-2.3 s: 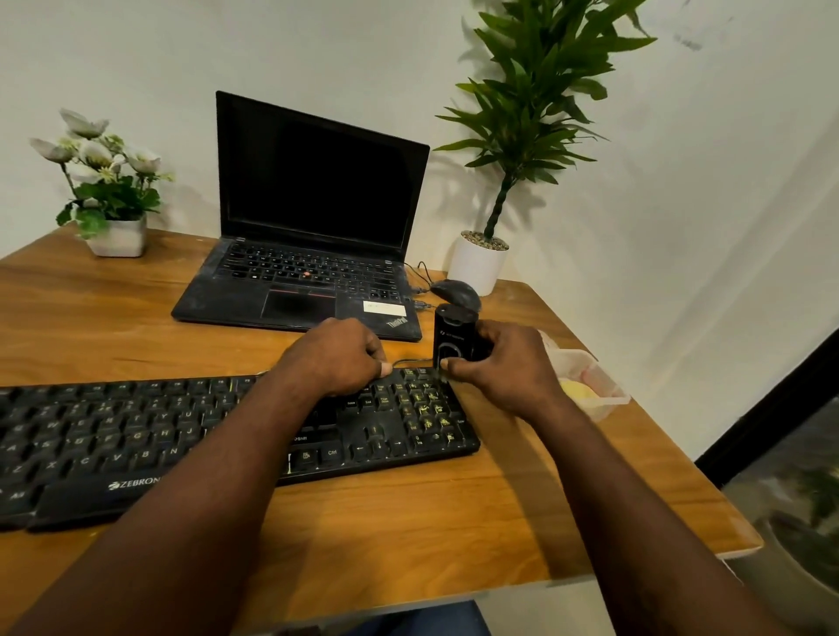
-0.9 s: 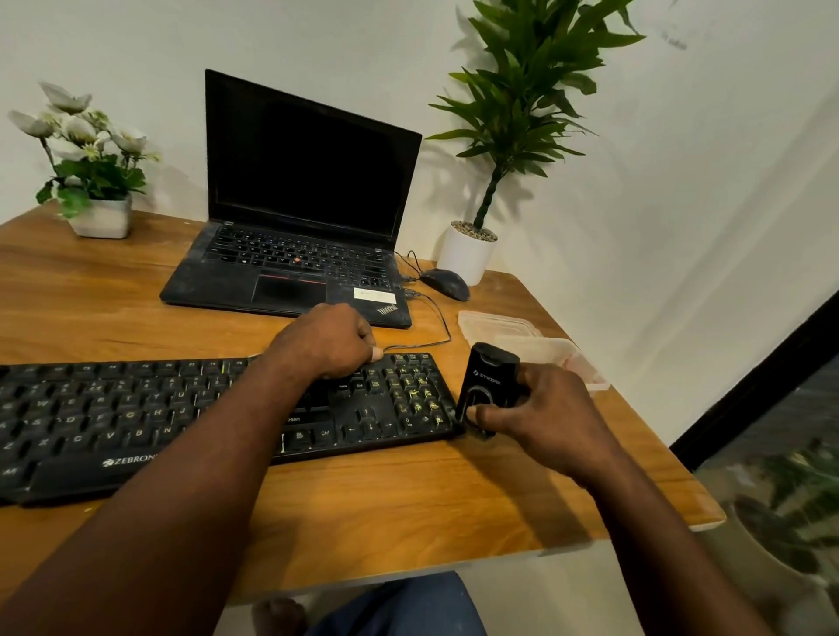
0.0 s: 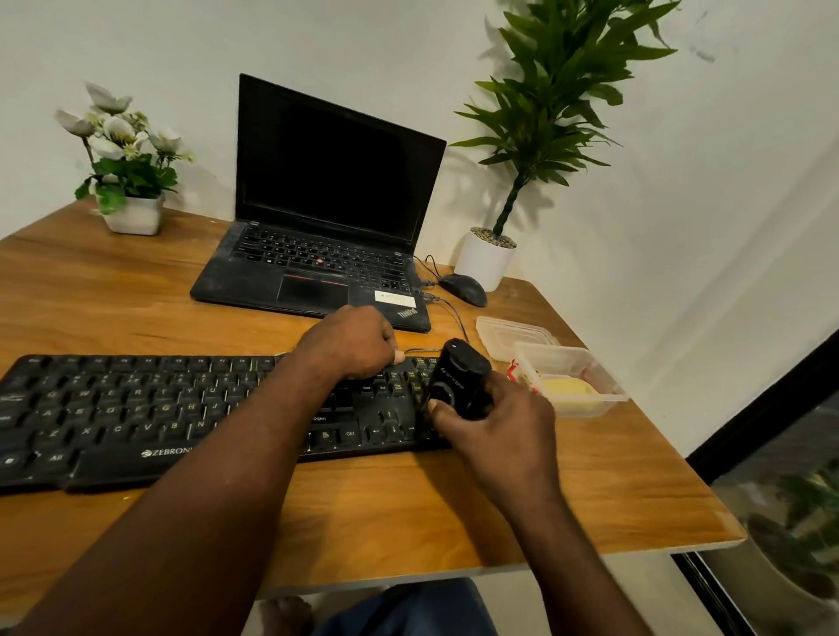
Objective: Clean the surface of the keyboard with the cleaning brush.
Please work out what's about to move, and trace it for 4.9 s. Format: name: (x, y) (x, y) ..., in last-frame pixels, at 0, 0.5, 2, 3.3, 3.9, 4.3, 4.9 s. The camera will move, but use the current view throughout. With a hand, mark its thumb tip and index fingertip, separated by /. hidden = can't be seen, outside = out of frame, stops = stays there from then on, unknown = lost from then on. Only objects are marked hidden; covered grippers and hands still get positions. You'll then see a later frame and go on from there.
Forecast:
black cleaning brush: (459, 379) (454, 345) (447, 362) (539, 409) (509, 424) (450, 445) (436, 383)
left hand: (395, 354)/(393, 361) (402, 355)/(393, 361) (396, 353)/(391, 360) (397, 351)/(393, 358) (402, 351)/(390, 352) (356, 392)/(345, 360) (301, 472)/(277, 395)
right hand: (435, 403)/(455, 373) (433, 361)/(457, 342) (431, 383)/(450, 356) (505, 421)/(529, 399) (468, 442)/(498, 424) (423, 457)/(454, 447) (419, 411)/(431, 369)

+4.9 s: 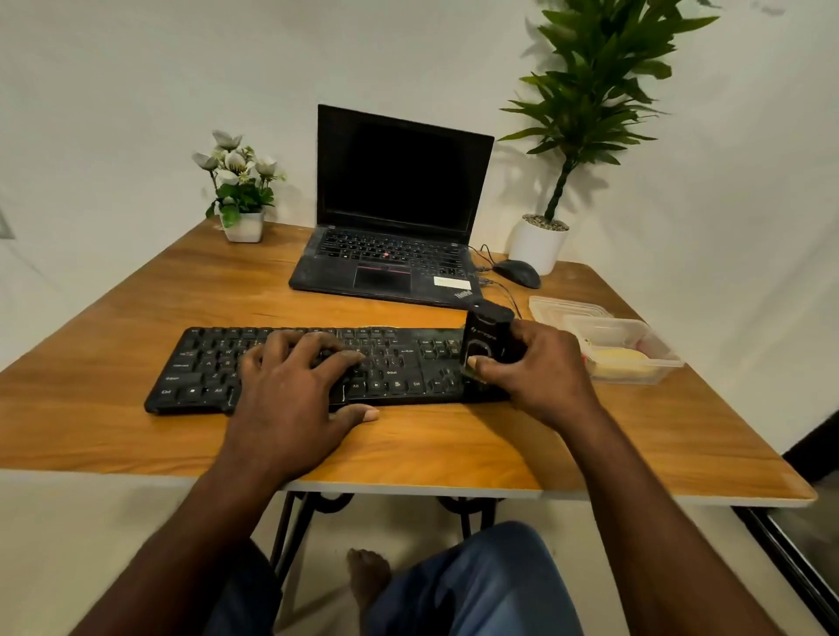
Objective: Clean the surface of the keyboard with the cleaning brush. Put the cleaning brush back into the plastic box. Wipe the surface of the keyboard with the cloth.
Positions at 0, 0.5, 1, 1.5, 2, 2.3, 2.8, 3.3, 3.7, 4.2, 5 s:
black cleaning brush: (485, 341) (472, 340) (467, 355) (478, 371) (481, 371) (477, 372) (485, 381) (600, 411) (631, 411) stops
yellow cloth: (617, 361) (617, 361) (617, 361) (617, 361) (617, 361) (617, 361) (617, 361) (617, 361) (617, 361) (600, 355) (480, 348)
left hand: (379, 407)/(358, 352) (376, 401)/(356, 352) (376, 399)/(357, 347) (401, 375)/(384, 336) (478, 407)/(456, 363) (472, 406)/(452, 364) (491, 410)/(463, 372) (601, 414)/(581, 364) (643, 396)/(614, 352) (613, 354)/(604, 336) (462, 322)/(465, 283)
right hand: (471, 363)/(481, 330) (470, 371)/(467, 339) (462, 384)/(461, 351) (462, 385)/(465, 368) (463, 387)/(488, 354) (462, 380)/(501, 341) (485, 376)/(510, 355) (633, 392)/(637, 404) (683, 344)/(688, 352) (612, 353)/(608, 354) (479, 339)/(478, 330)

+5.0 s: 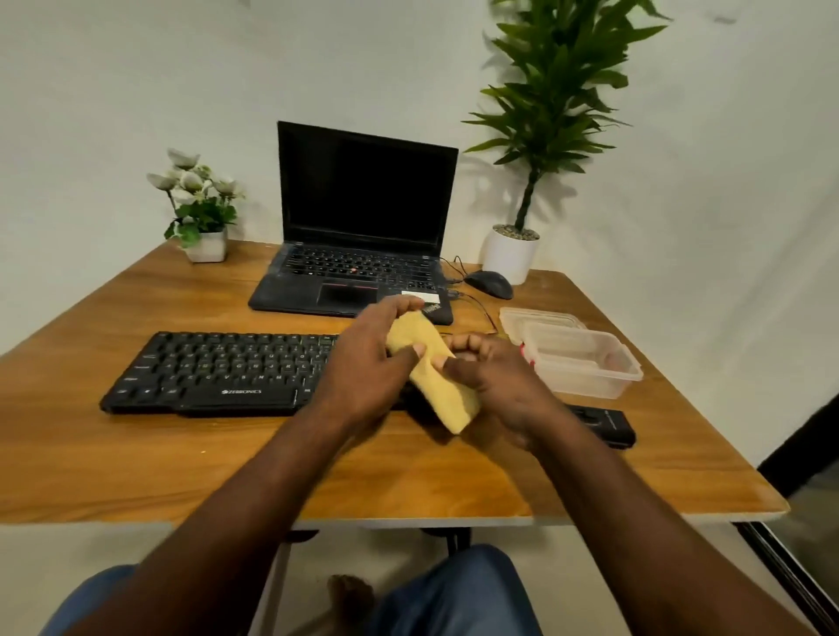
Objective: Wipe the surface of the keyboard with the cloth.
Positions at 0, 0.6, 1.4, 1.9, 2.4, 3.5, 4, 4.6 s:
yellow cloth: (434, 368) (371, 331) (383, 330) (401, 331) (364, 361) (405, 365) (381, 355) (436, 405)
left hand: (416, 341)/(418, 300) (389, 398)/(353, 332) (388, 402)/(349, 322) (387, 400)/(349, 318) (381, 403)/(345, 319) (381, 406)/(349, 322) stops
right hand: (434, 359)/(434, 348) (389, 336)/(372, 321) (398, 340)/(403, 331) (430, 342)/(403, 328) (368, 392)/(373, 360) (425, 379)/(418, 355) (401, 357)/(397, 341) (455, 422)/(444, 393)

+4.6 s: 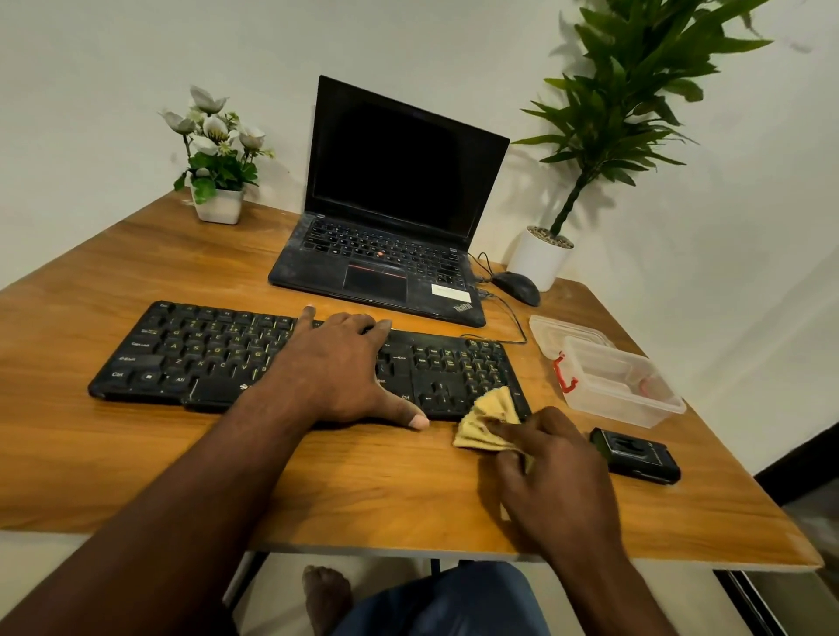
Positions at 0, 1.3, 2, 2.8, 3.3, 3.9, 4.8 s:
yellow cloth: (486, 421) (468, 385) (463, 341) (496, 348) (496, 344) (489, 345) (460, 372)
left hand: (430, 415)/(390, 310) (434, 418)/(389, 312) (479, 434)/(447, 324) stops
right hand: (503, 442)/(491, 408) (476, 408)/(460, 374) (482, 356)/(463, 337) (507, 358)/(507, 335) (513, 348)/(511, 333) (501, 354)/(488, 347) (479, 357)/(463, 342)

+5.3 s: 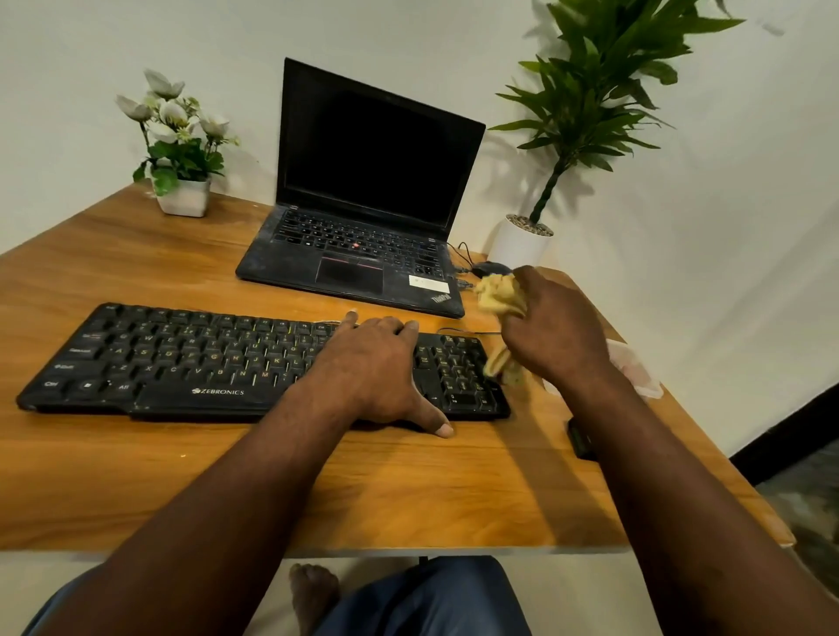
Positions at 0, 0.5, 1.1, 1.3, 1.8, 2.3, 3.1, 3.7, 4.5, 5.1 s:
yellow cloth: (501, 302) (437, 349) (489, 326) (436, 341) (470, 388) (455, 365) (477, 378) (475, 348) (483, 401) (499, 423)
right hand: (508, 317)/(503, 273) (445, 349)/(435, 321) (500, 337)/(499, 311) (450, 347)/(436, 318) (492, 387)/(461, 363) (463, 392)/(441, 353) (484, 398)/(463, 360) (488, 363)/(468, 330) (490, 419)/(472, 373) (508, 445)/(499, 399)

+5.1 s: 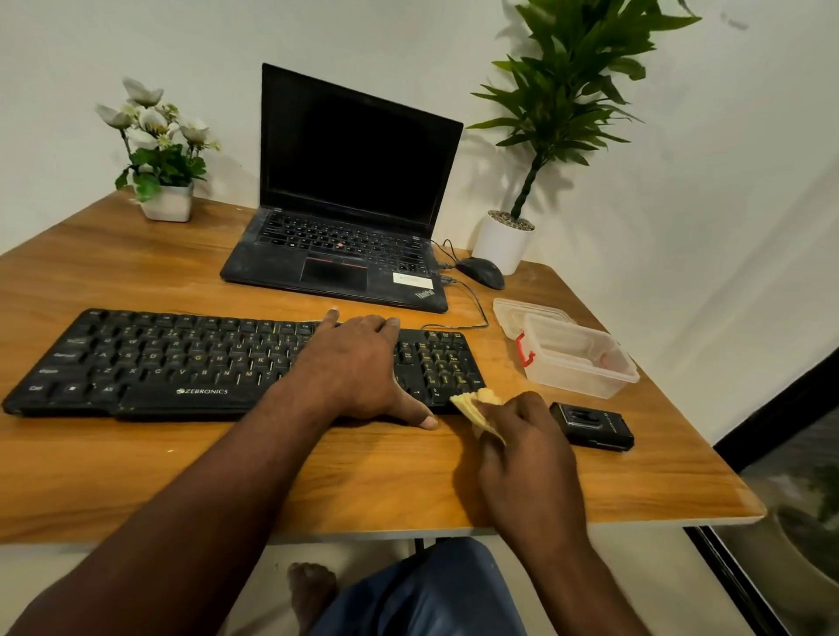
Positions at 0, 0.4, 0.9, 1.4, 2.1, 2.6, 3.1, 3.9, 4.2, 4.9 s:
yellow cloth: (478, 410) (428, 381) (441, 399) (330, 365) (66, 286) (24, 366) (116, 319) (119, 293) (95, 303) (96, 317)
left hand: (436, 421)/(397, 312) (431, 415)/(398, 311) (436, 413)/(398, 301) (179, 416)/(125, 325) (101, 407)/outside (83, 396)/outside (103, 411)/(20, 298) (118, 409)/(74, 252) (119, 410)/(78, 254) (118, 412)/(85, 257)
right hand: (487, 431)/(478, 388) (440, 394)/(436, 360) (447, 406)/(445, 377) (330, 389)/(332, 347) (92, 285)/(67, 262) (3, 366)/outside (107, 311)/(76, 303) (142, 290)/(110, 279) (114, 301)/(72, 296) (122, 329)/(86, 313)

